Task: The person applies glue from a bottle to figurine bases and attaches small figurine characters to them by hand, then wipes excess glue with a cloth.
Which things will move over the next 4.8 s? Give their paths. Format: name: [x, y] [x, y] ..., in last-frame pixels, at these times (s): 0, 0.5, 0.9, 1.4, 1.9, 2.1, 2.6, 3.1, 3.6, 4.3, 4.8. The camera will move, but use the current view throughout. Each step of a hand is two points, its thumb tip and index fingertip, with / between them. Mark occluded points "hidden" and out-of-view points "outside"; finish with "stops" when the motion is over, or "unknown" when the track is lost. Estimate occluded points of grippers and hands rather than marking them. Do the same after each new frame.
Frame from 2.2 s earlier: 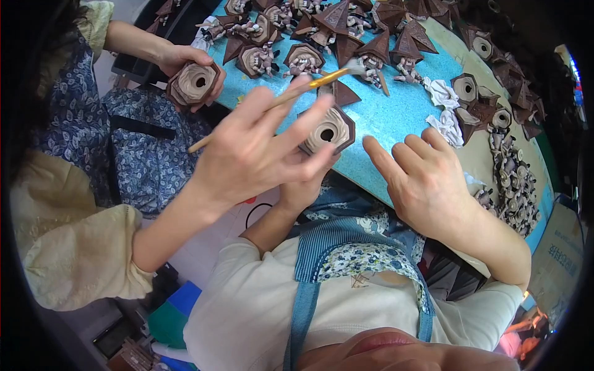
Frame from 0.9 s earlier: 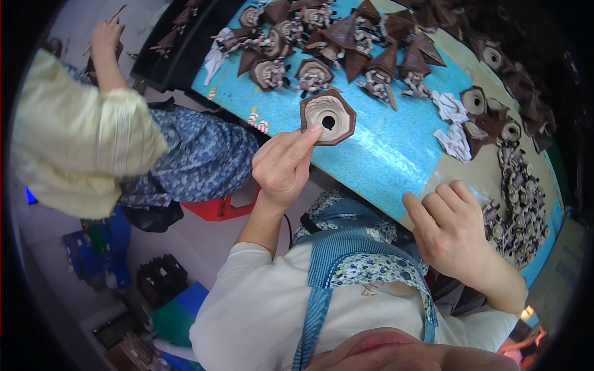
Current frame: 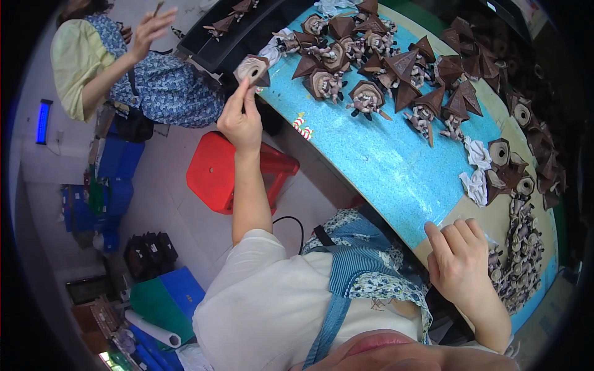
brown pyramid-shaped figurine base: [252, 71] [215, 54] hidden hidden hidden hidden hidden hidden hidden hidden hidden
small plastic glue bottle: [491, 245] [491, 245] [491, 245] [491, 245] [500, 277] [500, 289] [483, 298] [478, 298] [474, 298] [493, 224] [489, 214]
brown pyramid-shaped figurine base: [495, 184] [495, 184] [495, 184] [498, 188] [476, 225] [465, 244] [452, 263] [451, 264] [450, 263] [444, 231] [453, 227]
left hand: [251, 88]/[246, 78] [209, 66]/[203, 64] [332, 120]/[333, 117] [495, 193]/[496, 175] [476, 219]/[474, 211] [463, 252]/[470, 222] [440, 290]/[460, 251] [438, 293]/[459, 253] [438, 293]/[458, 253] [431, 254]/[465, 215] [449, 248]/[471, 212]
right hand: [440, 255]/[433, 226] [437, 258]/[438, 235] [479, 262]/[488, 241] [467, 239]/[488, 227] [478, 271]/[495, 259] [476, 285]/[493, 274] [458, 299]/[480, 292] [457, 300]/[477, 292] [455, 299]/[475, 293] [482, 223]/[493, 213] [493, 258]/[501, 256]

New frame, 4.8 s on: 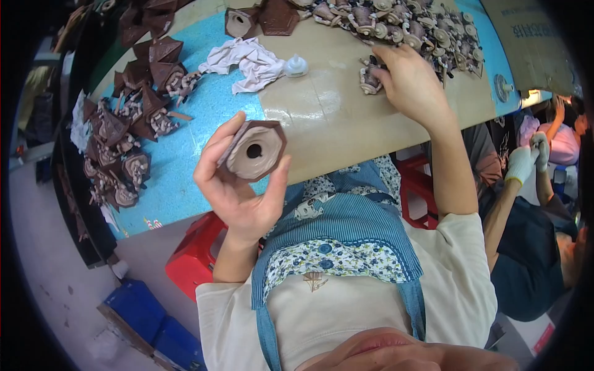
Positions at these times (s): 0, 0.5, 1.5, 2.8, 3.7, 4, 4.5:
small plastic glue bottle: [295, 66] [295, 66] [295, 66] [295, 66] [326, 64] [374, 92] [345, 159]
brown pyramid-shaped figurine base: [254, 150] [237, 156] [314, 177] [309, 172] [140, 160] stops
brown pyramid-shaped figurine base: [240, 22] [240, 22] [240, 22] [240, 22] [256, 25] [281, 121] [306, 160]
small figurine body with sword: [374, 76] [369, 71] [338, 184] [332, 159] [162, 159] stops
left hand: [286, 160]/[223, 135] [304, 143]/[212, 143] [354, 202]/[330, 137] [333, 204]/[319, 150] [240, 21]/[246, 2] [275, 124]/[264, 102] [331, 191]/[303, 134]
right hand: [378, 72]/[382, 60] [371, 90]/[373, 72] [356, 194]/[341, 173] [339, 177]/[310, 160] [321, 73]/[315, 51] [370, 108]/[369, 74] [359, 170]/[353, 139]

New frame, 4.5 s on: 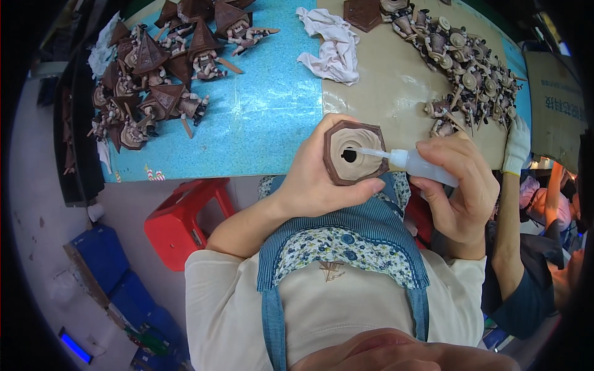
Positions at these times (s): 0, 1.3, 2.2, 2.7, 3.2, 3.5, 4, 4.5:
small plastic glue bottle: [422, 166] [386, 73] [377, 74] stops
brown pyramid-shaped figurine base: [355, 153] [332, 126] [341, 131] [338, 137] [355, 151] [377, 172] [376, 190] [374, 176]
small figurine body with sword: [445, 126] [445, 126] [424, 149] [407, 153] [425, 156] [411, 182] [381, 208] [384, 184]
left hand: [378, 190]/[364, 127] [330, 163]/[313, 88] [375, 150]/[315, 107] [375, 183]/[342, 109] [387, 191]/[360, 120] [389, 210]/[390, 145] [387, 220]/[395, 161] [373, 218]/[402, 155]
right hand: [415, 178]/[428, 150] [375, 85]/[379, 62] [412, 156]/[422, 144] [393, 166]/[407, 139] [412, 163]/[416, 140] [404, 186]/[412, 169] [393, 211]/[399, 197] [398, 184]/[382, 162]

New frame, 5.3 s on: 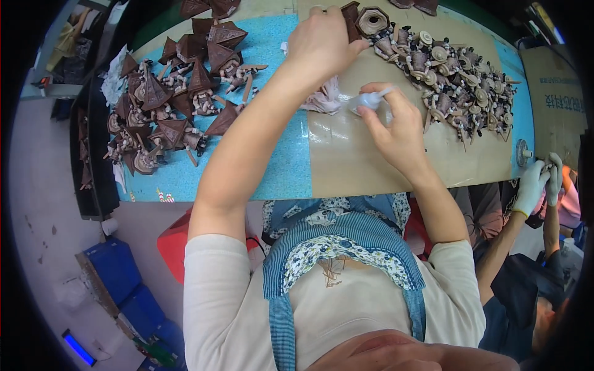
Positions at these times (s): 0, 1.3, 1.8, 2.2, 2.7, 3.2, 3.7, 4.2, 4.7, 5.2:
small plastic glue bottle: [368, 101] [401, 190] [382, 200] [403, 178] [366, 97] [361, 101] stops
brown pyramid-shaped figurine base: [349, 22] [341, 177] [339, 177] [338, 178] [308, 161] [296, 152] [295, 143] [237, 149] [349, 160] [373, 180]
small figurine body with sword: [412, 133] [412, 133] [412, 133] [412, 133] [412, 133] [412, 133] [406, 145] [399, 146] [419, 168] [383, 200]
left hand: [354, 45]/[332, 20] [358, 210]/[347, 151] unknown
right hand: [364, 111]/[368, 93] [396, 202]/[409, 171] [391, 207]/[396, 184] [405, 183]/[423, 153] [369, 105]/[368, 84] [420, 132]/[432, 131] [394, 142]/[412, 139] [402, 146]/[406, 131] [408, 178]/[421, 147] [392, 205]/[390, 192]

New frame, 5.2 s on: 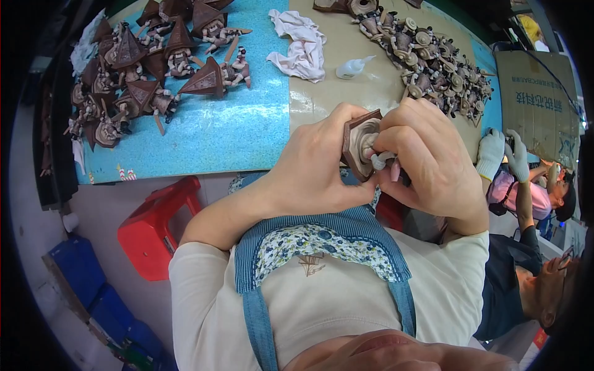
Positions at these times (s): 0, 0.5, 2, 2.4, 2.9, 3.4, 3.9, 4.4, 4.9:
small plastic glue bottle: [352, 68] [352, 68] [385, 71] [433, 107] [399, 140] [424, 116] [343, 56] [337, 55] [337, 55]
brown pyramid-shaped figurine base: [362, 145] [353, 162] [133, 74] stops
brown pyramid-shaped figurine base: [330, 5] [330, 5] [335, 1] [325, 108] [332, 140] [321, 137] [257, 91] [294, 80] [278, 83]
small figurine body with sword: [382, 158] [373, 173] [156, 56] stops
left hand: [370, 176]/[369, 118] [369, 203]/[375, 144] outside [346, 134]/[330, 75] [359, 182]/[346, 118] [349, 176]/[331, 115] [283, 125]/[254, 40] [324, 107]/[280, 44] [320, 102]/[219, 60]
right hand: [386, 168]/[390, 149] [370, 186]/[374, 165] [372, 82]/[377, 66] [417, 121]/[419, 95] [393, 161]/[401, 131] [413, 133]/[423, 103] [341, 71]/[339, 46] [402, 45]/[399, 23] [404, 66]/[415, 54]

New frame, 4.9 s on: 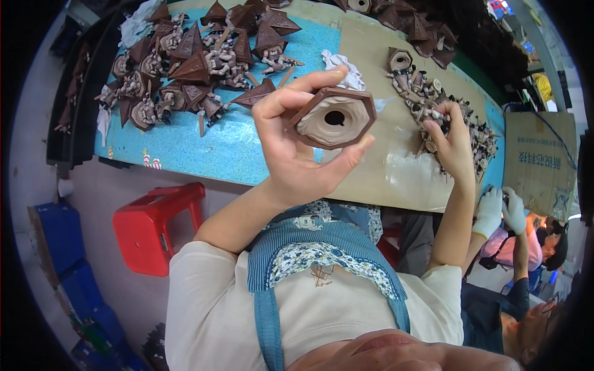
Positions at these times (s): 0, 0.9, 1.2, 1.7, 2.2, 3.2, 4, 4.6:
small plastic glue bottle: [380, 105] [380, 105] [380, 105] [380, 105] [380, 105] [434, 133] [419, 176] [414, 180]
brown pyramid-shaped figurine base: [333, 119] [381, 177] [381, 181] [371, 179] [353, 176] [253, 78] stops
brown pyramid-shaped figurine base: [400, 60] [400, 60] [400, 60] [400, 60] [400, 60] [402, 54] [351, 167] [353, 174]
small figurine body with sword: [432, 115] [403, 181] [398, 189] [394, 182] [364, 163] [263, 62] stops
left hand: [365, 142]/[311, 90] [392, 206]/[392, 152] [389, 203]/[391, 151] [386, 210]/[390, 153] [364, 206]/[378, 159] [400, 53]/[401, 45] [374, 199]/[355, 143] [376, 206]/[359, 150]
right hand: [425, 123]/[436, 114] [395, 193]/[407, 172] [387, 198]/[401, 175] [389, 196]/[394, 168] [406, 173]/[395, 152] [423, 137]/[424, 121] [406, 193]/[419, 167] [403, 199]/[416, 173]

